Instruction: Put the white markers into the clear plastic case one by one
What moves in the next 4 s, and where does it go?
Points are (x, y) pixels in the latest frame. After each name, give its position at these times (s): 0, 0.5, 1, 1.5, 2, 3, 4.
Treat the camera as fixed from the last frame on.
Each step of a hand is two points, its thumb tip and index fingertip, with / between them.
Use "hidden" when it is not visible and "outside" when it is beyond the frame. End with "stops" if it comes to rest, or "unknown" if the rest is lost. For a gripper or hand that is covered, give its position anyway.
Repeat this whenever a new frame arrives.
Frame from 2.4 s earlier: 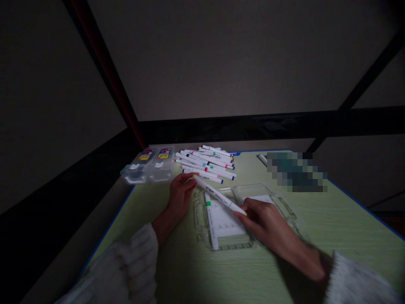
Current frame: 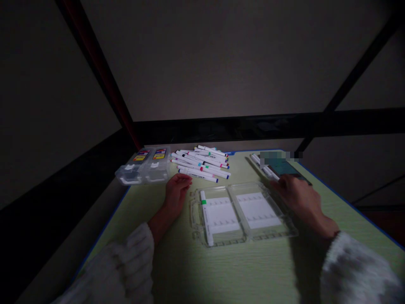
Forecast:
left hand: (192, 182)/(188, 178) (192, 182)/(188, 179) (192, 182)/(188, 179) (192, 182)/(188, 179) (192, 182)/(188, 179) (196, 197)/(200, 192) (194, 195)/(199, 191)
right hand: (272, 183)/(281, 190) (273, 184)/(281, 191) (272, 186)/(281, 191) (271, 186)/(281, 192) (270, 186)/(280, 192) (237, 185)/(240, 188) (213, 180)/(214, 179)

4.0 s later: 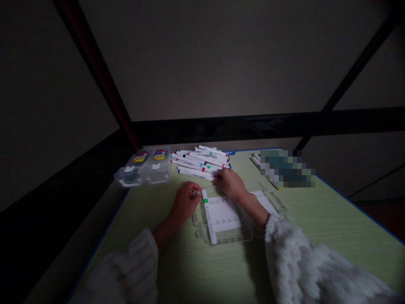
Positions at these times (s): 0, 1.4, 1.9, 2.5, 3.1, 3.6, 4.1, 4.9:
white marker with blue ends: (198, 175) (229, 189) (229, 186) (224, 189) (218, 207) (213, 214) stops
left hand: (197, 196)/(202, 192) (201, 187)/(204, 178) (201, 186)/(204, 173) (200, 185)/(203, 174) (204, 187)/(206, 175) (207, 190)/(209, 180) (209, 191)/(211, 183) (209, 192)/(212, 184)
right hand: (215, 180)/(217, 179) (254, 200)/(252, 201) (255, 202)/(253, 202) (250, 210)/(241, 204) (231, 243)/(225, 234) (222, 251)/(213, 240) (221, 255)/(216, 244) (224, 252)/(214, 236)

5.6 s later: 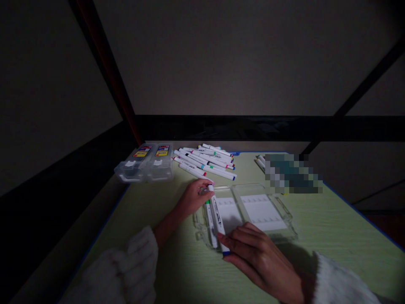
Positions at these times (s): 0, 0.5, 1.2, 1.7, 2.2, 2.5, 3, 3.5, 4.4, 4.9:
white marker with blue ends: (218, 219) (218, 218) (219, 217) (221, 203) (223, 201) (225, 199) (238, 185) (258, 175) (272, 178) (274, 178)
clear plastic hinged case: (242, 215) (242, 215) (242, 215) (242, 215) (242, 215) (242, 215) (242, 215) (241, 214) (235, 211) (235, 211)
left hand: (212, 193)/(214, 185) (213, 193)/(214, 185) (212, 191)/(213, 183) (203, 176)/(205, 173) (199, 175)/(202, 171) (198, 175)/(201, 171) (204, 183)/(204, 177) (205, 188)/(210, 188) (196, 186)/(204, 187) (195, 187)/(204, 188)
right hand: (227, 258)/(216, 241) (227, 259)/(215, 241) (228, 259)/(220, 241) (239, 239)/(230, 224) (242, 231)/(227, 224) (249, 228)/(233, 221) (257, 214)/(241, 203) (272, 197)/(259, 189) (282, 195)/(270, 189) (282, 194)/(273, 188)

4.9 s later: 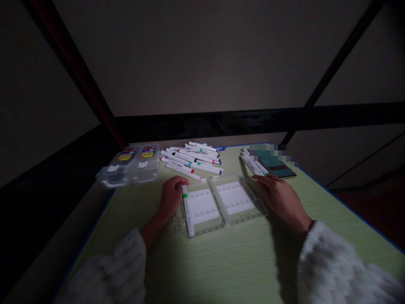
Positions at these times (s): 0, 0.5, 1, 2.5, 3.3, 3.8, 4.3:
right hand: (259, 183)/(252, 178) (260, 182)/(255, 174) (261, 184)/(261, 178) (262, 189)/(260, 180) (262, 189)/(260, 178) (260, 183)/(257, 176) (255, 186)/(251, 178)

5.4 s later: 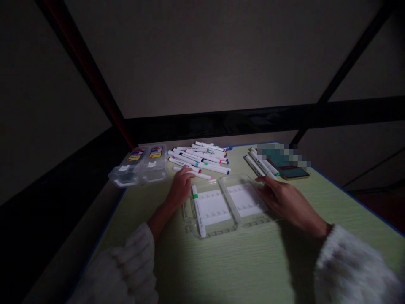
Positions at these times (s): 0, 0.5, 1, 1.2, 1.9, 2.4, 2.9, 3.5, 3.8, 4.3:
white marker with pale pink ends: (195, 174) (198, 178) (200, 179) (199, 179) (199, 177) (200, 169) (206, 170) (211, 176) (217, 180) (223, 187)
left hand: (189, 179)/(197, 178) (188, 180)/(194, 176) (188, 181)/(193, 177) (189, 181)/(193, 177) (190, 180)/(191, 179) (192, 176)/(194, 174) (197, 177)/(198, 174) (201, 183)/(202, 177) (206, 188)/(207, 180) (212, 194)/(213, 186)
right hand: (261, 191)/(256, 183) (260, 191)/(255, 183) (260, 192)/(254, 183) (259, 192)/(254, 184) (259, 193)/(253, 186) (259, 193)/(253, 189) (257, 193)/(252, 190) (251, 191)/(246, 184) (251, 190)/(245, 176) (248, 193)/(242, 183)

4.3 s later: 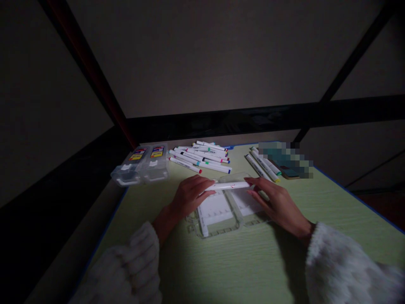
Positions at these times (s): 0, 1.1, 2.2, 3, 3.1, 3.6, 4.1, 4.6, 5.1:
white marker with pale pink ends: (225, 186) (227, 184) (227, 185) (228, 182) (228, 183) (227, 183) (224, 184) (217, 187) (213, 195)
left hand: (214, 193)/(215, 184) (212, 186)/(211, 187) (211, 187)/(210, 184) (206, 176)/(208, 175) (206, 176)/(207, 175) (205, 176)/(207, 175) (202, 172)/(203, 173) (201, 170)/(197, 170) (201, 171)/(199, 170)
right hand: (250, 192)/(244, 182) (256, 188)/(250, 184) (253, 192)/(248, 186) (254, 192)/(250, 188) (254, 192)/(250, 189) (252, 194)/(249, 191) (249, 198)/(244, 191) (240, 213)/(229, 204) (225, 229)/(219, 221)

